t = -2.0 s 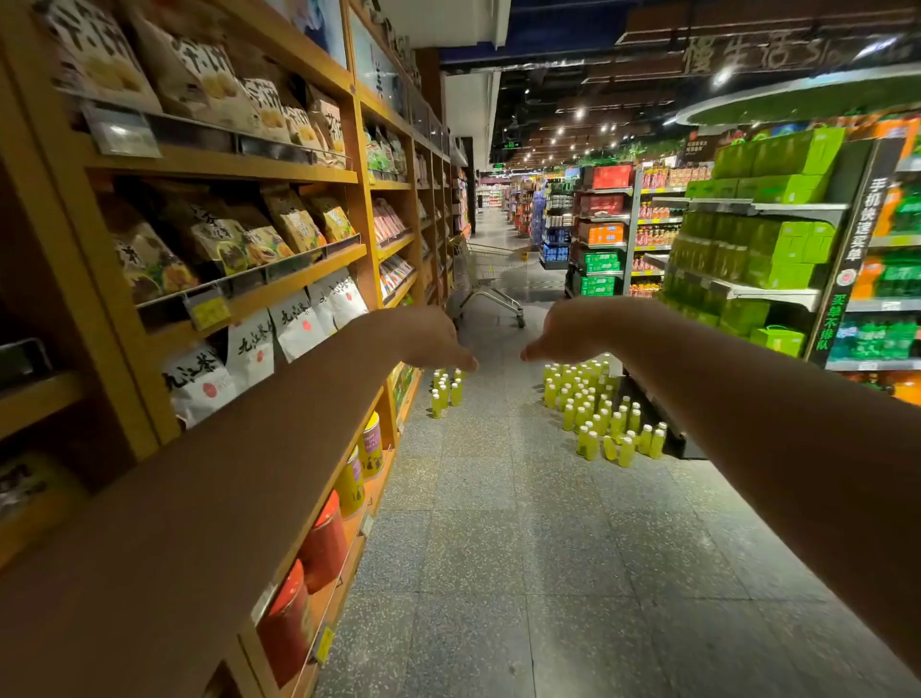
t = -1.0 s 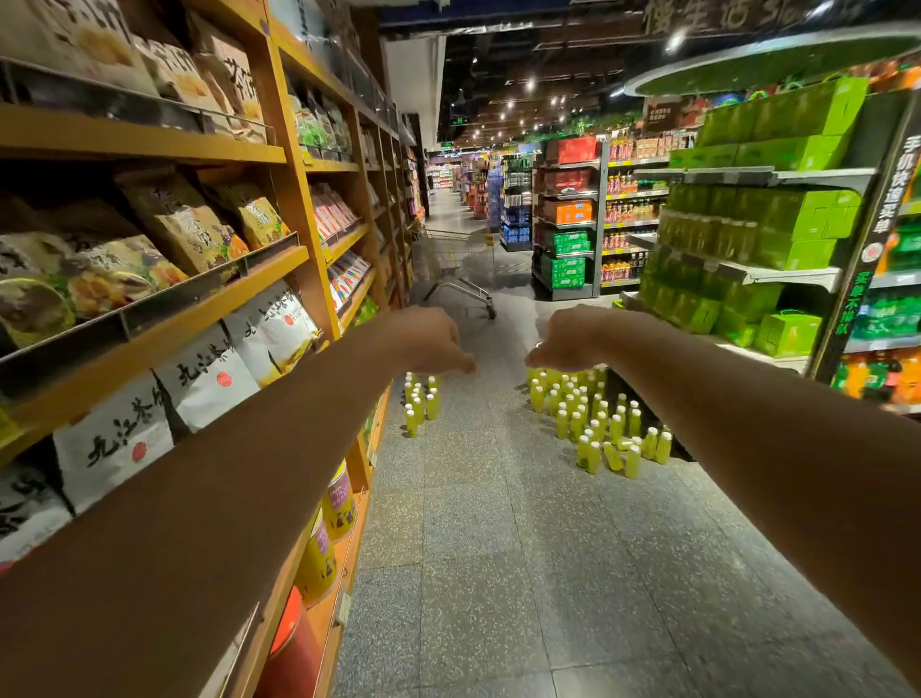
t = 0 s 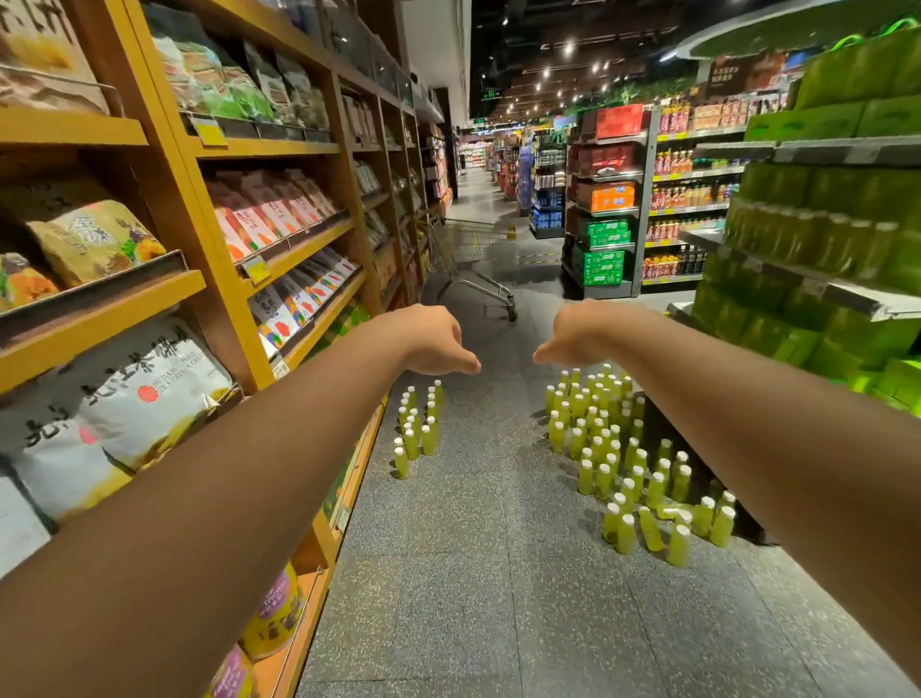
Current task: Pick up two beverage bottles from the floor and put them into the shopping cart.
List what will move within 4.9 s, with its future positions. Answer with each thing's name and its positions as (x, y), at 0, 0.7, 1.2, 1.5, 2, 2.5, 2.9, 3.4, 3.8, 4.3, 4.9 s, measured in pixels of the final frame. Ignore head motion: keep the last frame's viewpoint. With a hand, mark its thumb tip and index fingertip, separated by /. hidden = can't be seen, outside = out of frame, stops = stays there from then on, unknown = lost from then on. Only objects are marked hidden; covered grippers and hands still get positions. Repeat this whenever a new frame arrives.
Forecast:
left hand: (482, 362)/(457, 357) (473, 272)/(459, 274) (478, 249)/(470, 252) (507, 233)/(495, 238) (535, 221)/(526, 225) (533, 222)/(525, 224) (551, 254)/(548, 257) (571, 295)/(569, 299) (569, 338)/(567, 339) (571, 390)/(573, 391) (576, 420)/(584, 421)
right hand: (534, 347)/(559, 336) (501, 270)/(518, 272) (502, 248)/(512, 250) (529, 229)/(539, 231) (554, 221)/(564, 222) (549, 223)/(558, 225) (562, 254)/(571, 259) (587, 303)/(591, 309) (580, 345)/(583, 350) (577, 401)/(583, 404) (576, 429)/(584, 429)

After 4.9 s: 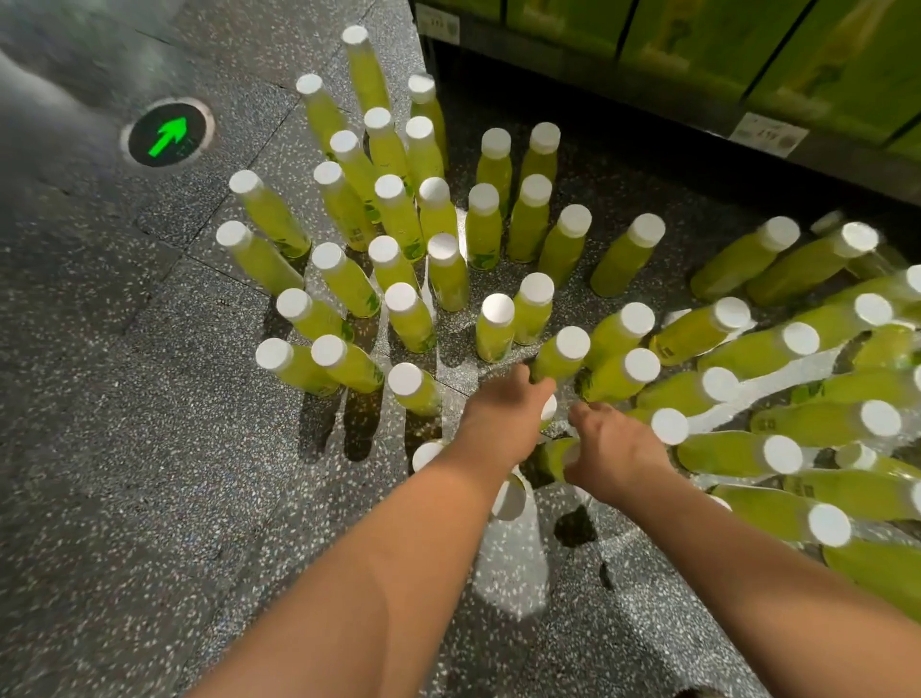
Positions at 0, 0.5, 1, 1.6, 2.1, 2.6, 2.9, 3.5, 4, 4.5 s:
right hand: (570, 454)/(570, 412) (583, 467)/(580, 432) unknown

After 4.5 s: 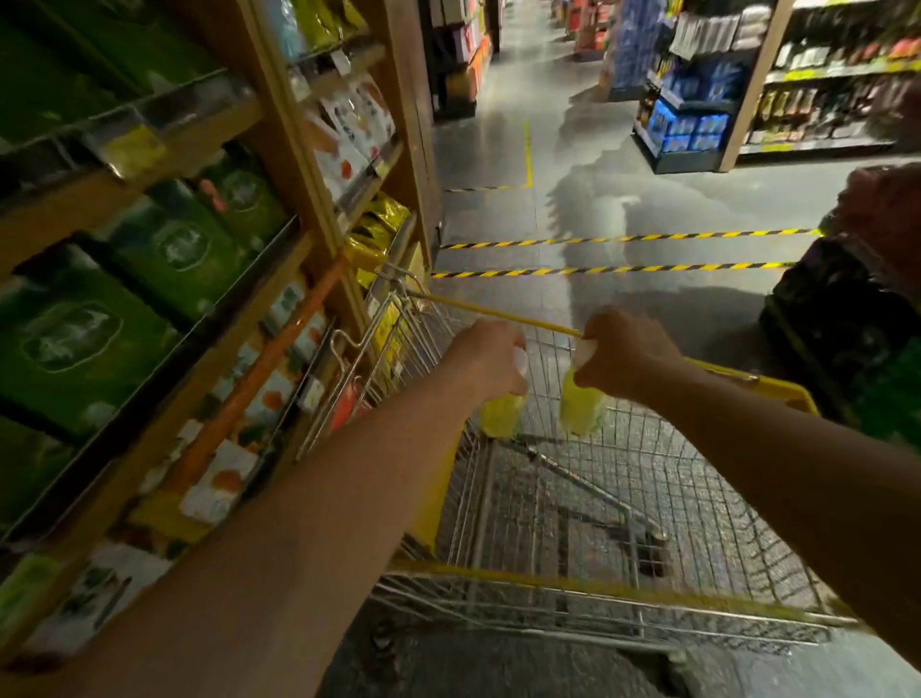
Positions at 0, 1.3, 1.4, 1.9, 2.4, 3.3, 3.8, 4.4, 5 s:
yellow-green drink bottle with white cap: (502, 407) (494, 424) (496, 424) (491, 423) (485, 422) (485, 422) hidden hidden hidden
yellow-green drink bottle with white cap: (581, 399) (505, 417) (504, 417) (502, 418) (506, 420) (506, 420) hidden hidden hidden
left hand: (528, 385)/(521, 349) (485, 415)/(491, 416) (487, 417)/(492, 417) (486, 426)/(490, 405) (496, 365)/(493, 354) (801, 568)/(785, 526) unknown
right hand: (577, 377)/(580, 344) (514, 422)/(511, 407) (510, 422)/(509, 406) (505, 433)/(509, 407) (521, 365)/(530, 358) (853, 581)/(875, 567) unknown

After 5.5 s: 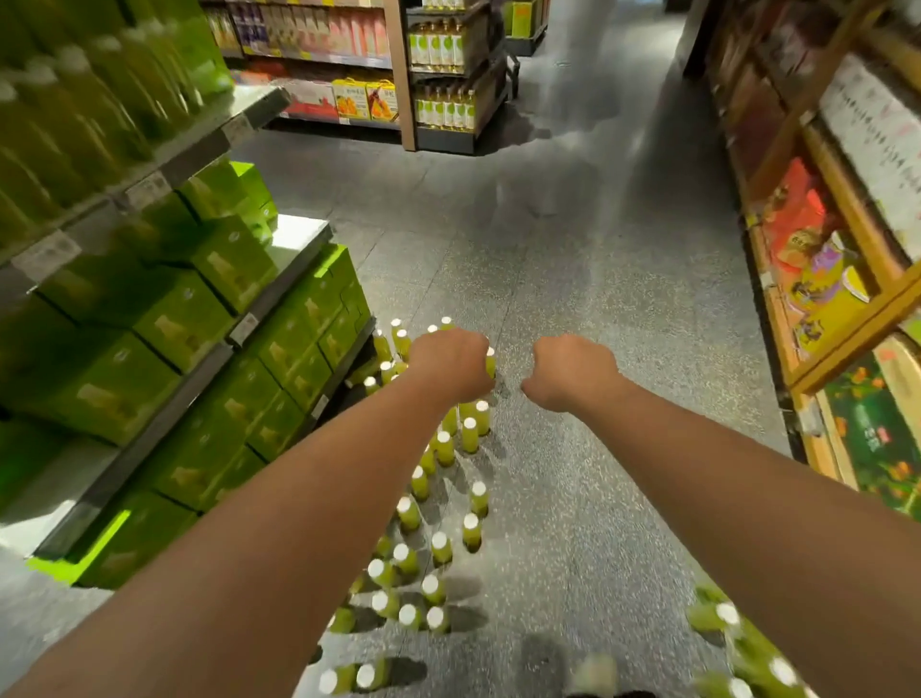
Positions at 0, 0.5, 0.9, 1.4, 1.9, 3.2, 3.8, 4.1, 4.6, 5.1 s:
yellow-green drink bottle with white cap: hidden hidden hidden hidden (478, 355) (439, 225) (466, 321) (567, 479) outside hidden
yellow-green drink bottle with white cap: hidden hidden (489, 346) (489, 346) (485, 355) (442, 222) (435, 282) (490, 417) outside hidden
left hand: (485, 369)/(478, 354) (522, 259)/(510, 261) (485, 260)/(479, 260) (478, 322)/(473, 322) (476, 360)/(472, 352) (430, 225)/(422, 221) (443, 306)/(413, 306) (547, 479)/(498, 487) outside unknown
right hand: (534, 373)/(542, 371) (547, 245)/(553, 244) (510, 249)/(510, 249) (493, 312)/(492, 310) (484, 347)/(481, 344) (439, 212)/(428, 213) (417, 264)/(399, 274) (478, 404)/(446, 427) outside unknown

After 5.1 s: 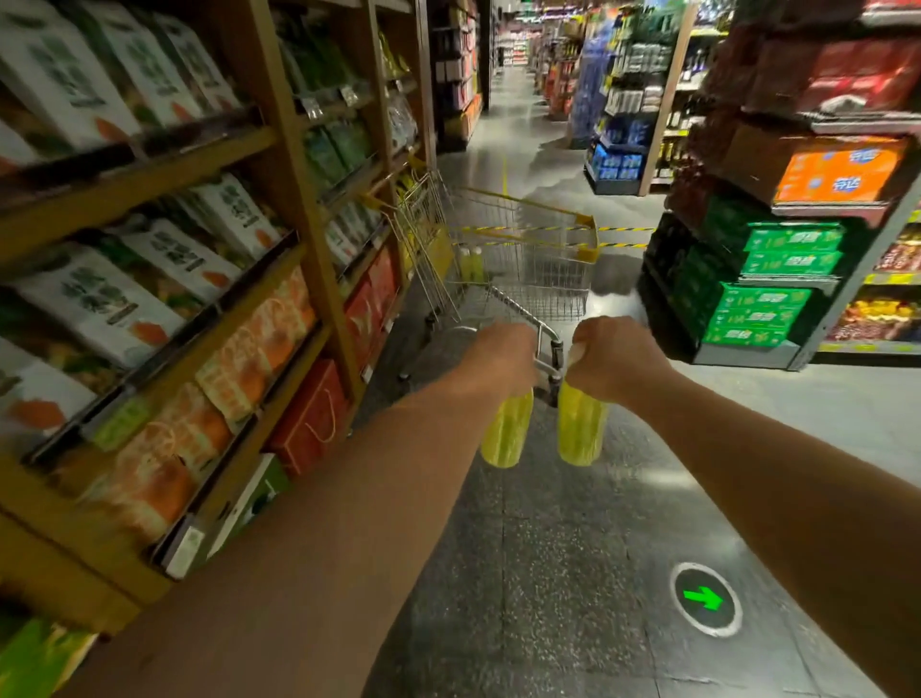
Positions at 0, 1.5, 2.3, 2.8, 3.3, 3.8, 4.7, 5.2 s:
yellow-green drink bottle with white cap: (507, 425) (479, 197) (491, 242) (494, 258) (492, 268) stops
yellow-green drink bottle with white cap: (581, 417) (503, 191) (501, 236) (502, 257) (500, 264) stops
left hand: (518, 365)/(529, 354) (483, 166)/(486, 163) (490, 217)/(492, 216) (488, 236)/(491, 235) (487, 246)/(491, 243) (487, 253)/(491, 249) (487, 252)/(490, 245) (492, 193)/(492, 192)
right hand: (578, 364)/(575, 354) (503, 167)/(502, 162) (504, 217)/(502, 216) (503, 241)/(503, 238) (502, 248)/(501, 245) (497, 253)/(497, 249) (495, 248)/(500, 243) (505, 190)/(510, 191)

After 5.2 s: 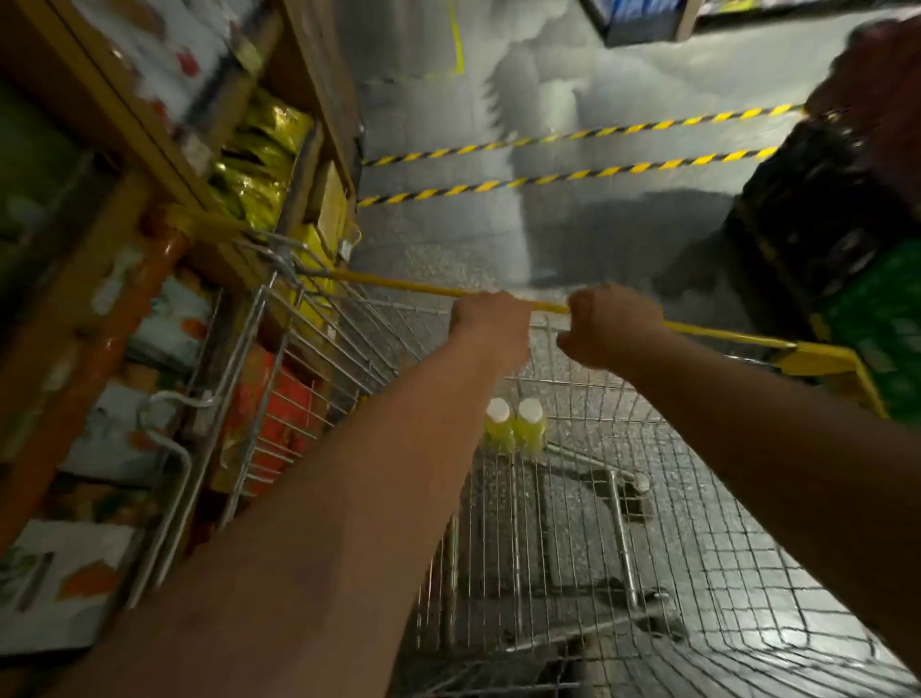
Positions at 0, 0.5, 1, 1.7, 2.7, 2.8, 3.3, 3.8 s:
left hand: (517, 338)/(511, 317) (532, 403)/(519, 360) outside unknown
right hand: (564, 330)/(577, 315) (583, 400)/(605, 369) outside unknown

